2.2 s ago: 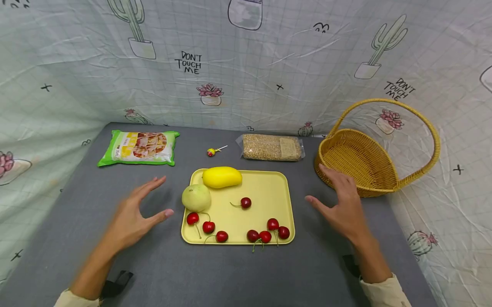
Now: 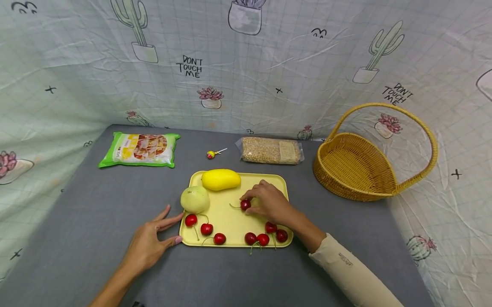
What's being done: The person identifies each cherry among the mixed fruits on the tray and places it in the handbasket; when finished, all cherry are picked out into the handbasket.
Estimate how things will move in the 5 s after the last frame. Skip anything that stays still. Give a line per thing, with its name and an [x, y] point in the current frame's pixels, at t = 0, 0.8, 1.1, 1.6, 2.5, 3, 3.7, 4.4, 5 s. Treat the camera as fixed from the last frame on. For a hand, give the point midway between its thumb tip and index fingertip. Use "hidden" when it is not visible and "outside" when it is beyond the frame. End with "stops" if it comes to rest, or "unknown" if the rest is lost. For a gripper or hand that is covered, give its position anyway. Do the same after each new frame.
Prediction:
dark red cherry: [245, 205] [266, 190] [278, 181] [293, 172] [314, 164] [327, 160] [336, 159] [335, 162] [335, 164]
right hand: [241, 208] [263, 192] [275, 184] [290, 175] [312, 165] [326, 161] [335, 160] [334, 163] [335, 164]

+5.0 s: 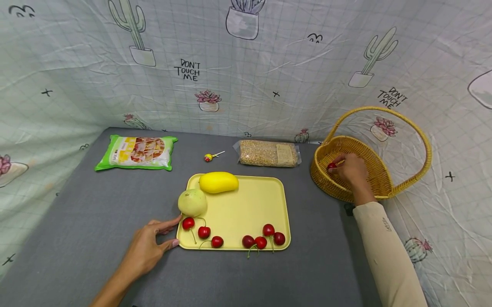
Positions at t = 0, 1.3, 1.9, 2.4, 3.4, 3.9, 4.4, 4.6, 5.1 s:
dark red cherry: [279, 239] [279, 239] [279, 239] [279, 239] [279, 240] [281, 237] [285, 229] [286, 224] [293, 206]
red cherry: [268, 230] [268, 230] [268, 230] [268, 230] [268, 230] [268, 230] [267, 225] [266, 225] [284, 232]
right hand: [331, 167] [330, 164] [303, 190] [290, 213] [277, 242] [279, 240] [282, 231] [284, 225] [291, 208]

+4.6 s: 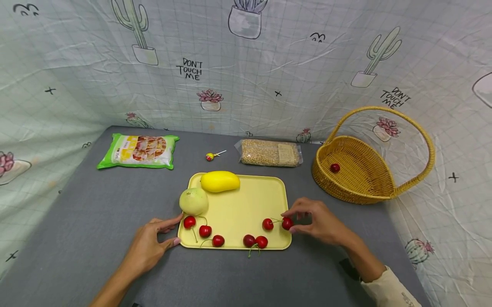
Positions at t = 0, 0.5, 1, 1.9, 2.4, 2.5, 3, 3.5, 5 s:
dark red cherry: [288, 223] [294, 206] [309, 189] [333, 171] [341, 166] [342, 165] [346, 164] [348, 164] [346, 168]
red cherry: [268, 224] [286, 232] stops
right hand: [285, 225] [293, 208] [308, 191] [332, 172] [340, 166] [341, 165] [345, 163] [345, 162] [348, 166]

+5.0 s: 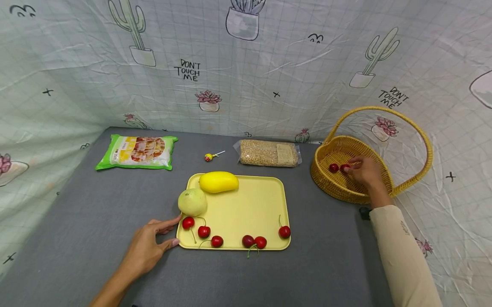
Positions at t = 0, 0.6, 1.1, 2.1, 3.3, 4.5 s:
red cherry: [284, 232] [284, 232] [284, 232] [284, 232] [283, 233] [293, 208]
right hand: [346, 166] [348, 153] [330, 163] [295, 211] [279, 240] [291, 213]

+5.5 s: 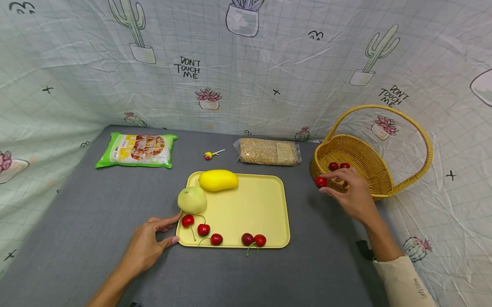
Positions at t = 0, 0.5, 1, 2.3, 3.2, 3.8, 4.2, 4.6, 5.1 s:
red cherry: [321, 182] [338, 172] [350, 168] [357, 167] stops
right hand: [321, 184] [339, 174] [350, 168] [357, 167] [356, 167] [349, 156] [335, 161] [315, 176] [291, 198]

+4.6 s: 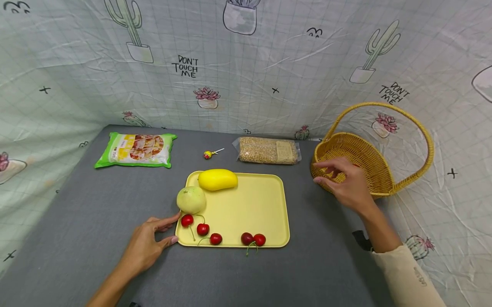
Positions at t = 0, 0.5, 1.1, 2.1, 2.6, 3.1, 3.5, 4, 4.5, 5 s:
bright red cherry: [259, 240] [259, 240] [259, 240] [260, 240] [264, 232] [273, 215] [285, 200] [302, 185] [326, 172] [341, 167]
right hand: [315, 175] [290, 197] [270, 228] [258, 244] [263, 235] [273, 218] [285, 203] [303, 188] [327, 174] [341, 168]

